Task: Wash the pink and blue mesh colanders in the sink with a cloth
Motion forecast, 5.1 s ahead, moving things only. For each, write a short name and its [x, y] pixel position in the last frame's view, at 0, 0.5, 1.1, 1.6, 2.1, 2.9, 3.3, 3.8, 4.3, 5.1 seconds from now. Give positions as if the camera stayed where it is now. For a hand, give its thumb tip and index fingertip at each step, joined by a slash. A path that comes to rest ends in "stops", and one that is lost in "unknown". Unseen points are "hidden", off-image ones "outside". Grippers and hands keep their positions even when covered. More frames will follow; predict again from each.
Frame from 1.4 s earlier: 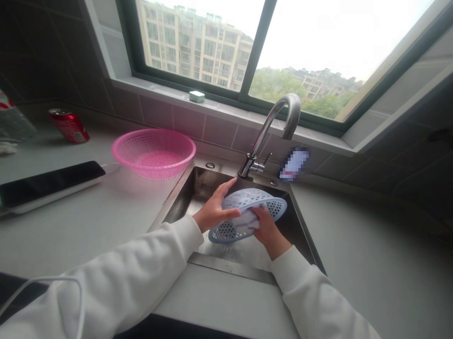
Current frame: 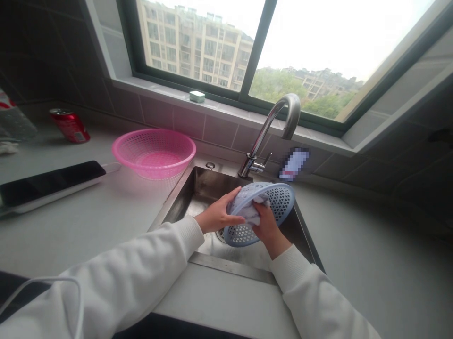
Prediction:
pale grey cloth: [251, 210] [255, 209] [243, 218] [241, 219] [242, 217] [249, 210] [255, 207] [249, 212] [244, 211] [243, 218]
right hand: [246, 200]/[245, 197] [253, 198]/[250, 195] [241, 207]/[239, 201] [238, 208]/[237, 201] [239, 207]/[239, 200] [246, 204]/[243, 197] [253, 200]/[252, 195] [246, 204]/[244, 195] stops

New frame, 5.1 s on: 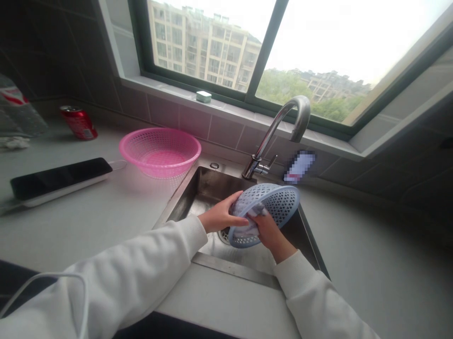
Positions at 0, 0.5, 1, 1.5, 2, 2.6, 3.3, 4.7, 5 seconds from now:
pale grey cloth: [248, 220] [250, 221] [250, 216] [264, 209] [265, 210] [245, 219] [264, 207] [258, 206] [259, 206]
left hand: [249, 225]/[244, 191] [249, 227]/[244, 188] [250, 226]/[244, 191] [247, 219]/[237, 185] [251, 227]/[248, 195] [249, 223]/[245, 193] [249, 221]/[245, 189] [252, 225]/[248, 189] [249, 220]/[244, 187]
right hand: [249, 208]/[248, 199] [250, 207]/[247, 201] [251, 205]/[249, 198] [265, 198]/[258, 196] [265, 198]/[257, 196] [246, 209]/[247, 200] [265, 199]/[258, 196] [259, 200]/[256, 195] [260, 199]/[256, 194]

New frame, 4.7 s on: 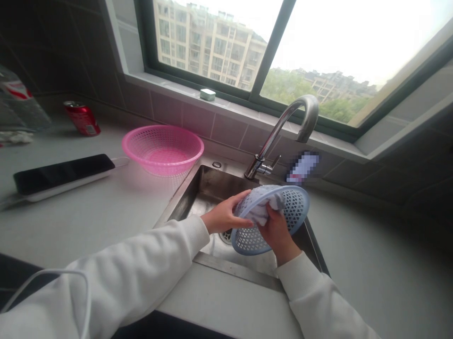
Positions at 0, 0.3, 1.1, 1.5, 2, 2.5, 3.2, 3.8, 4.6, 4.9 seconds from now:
blue mesh colander: [270, 218] [263, 211] [269, 209] [270, 209] [269, 205] [271, 205] [271, 206] [271, 207] [273, 205] [266, 209]
pale grey cloth: [260, 207] [262, 208] [257, 214] [254, 217] [259, 217] [263, 223] [249, 225] [253, 224] [252, 221] [266, 214]
right hand: [263, 201]/[259, 196] [264, 201]/[259, 195] [261, 204]/[256, 197] [257, 206]/[253, 198] [262, 205]/[255, 198] [264, 206]/[260, 200] [255, 209]/[252, 203] [258, 209]/[256, 202] [257, 207]/[254, 201] [270, 201]/[261, 199]

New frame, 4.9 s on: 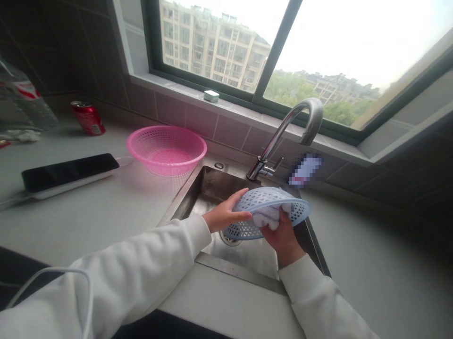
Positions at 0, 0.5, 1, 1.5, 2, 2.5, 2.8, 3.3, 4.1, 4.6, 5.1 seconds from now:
pale grey cloth: [268, 216] [265, 219] [266, 218] [254, 221] [252, 226] [258, 226] [259, 220] [259, 225] [271, 221] [262, 221] [265, 221]
left hand: [254, 220]/[249, 188] [255, 228]/[253, 192] [255, 222]/[251, 191] [255, 229]/[252, 192] [254, 228]/[250, 190] [254, 230]/[252, 189] [256, 228]/[252, 191] [256, 232]/[252, 190] [253, 243]/[254, 195] [253, 230]/[246, 186] [255, 231]/[255, 196]
right hand: [272, 203]/[263, 201] [268, 204]/[261, 201] [270, 204]/[263, 201] [261, 208]/[257, 201] [259, 210]/[254, 203] [261, 209]/[257, 202] [266, 205]/[259, 201] [258, 208]/[256, 204] [272, 205]/[264, 202] [263, 206]/[256, 201] [267, 205]/[259, 202]

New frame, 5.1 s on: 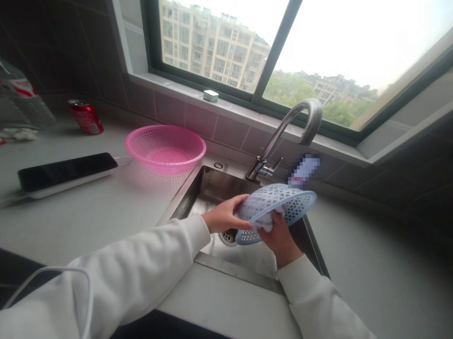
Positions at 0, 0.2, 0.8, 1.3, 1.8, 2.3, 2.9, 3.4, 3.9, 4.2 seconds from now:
blue mesh colander: [275, 208] [276, 207] [266, 209] [270, 208] [270, 210] [267, 208] [270, 207] [271, 208] [272, 211] [269, 208]
pale grey cloth: [265, 220] [258, 220] [253, 227] [263, 219] [272, 220] [269, 220] [255, 225] [257, 223] [267, 218] [245, 230]
left hand: [255, 230]/[255, 196] [255, 229]/[256, 196] [253, 226]/[249, 193] [252, 224]/[249, 189] [254, 237]/[254, 193] [254, 232]/[248, 189] stops
right hand: [267, 205]/[258, 201] [262, 206]/[256, 203] [252, 210]/[250, 203] [264, 205]/[257, 200] [269, 203]/[261, 201] [271, 203]/[263, 201] [257, 208]/[253, 202] [258, 207]/[253, 202] [268, 203]/[259, 200] [250, 212]/[249, 205]

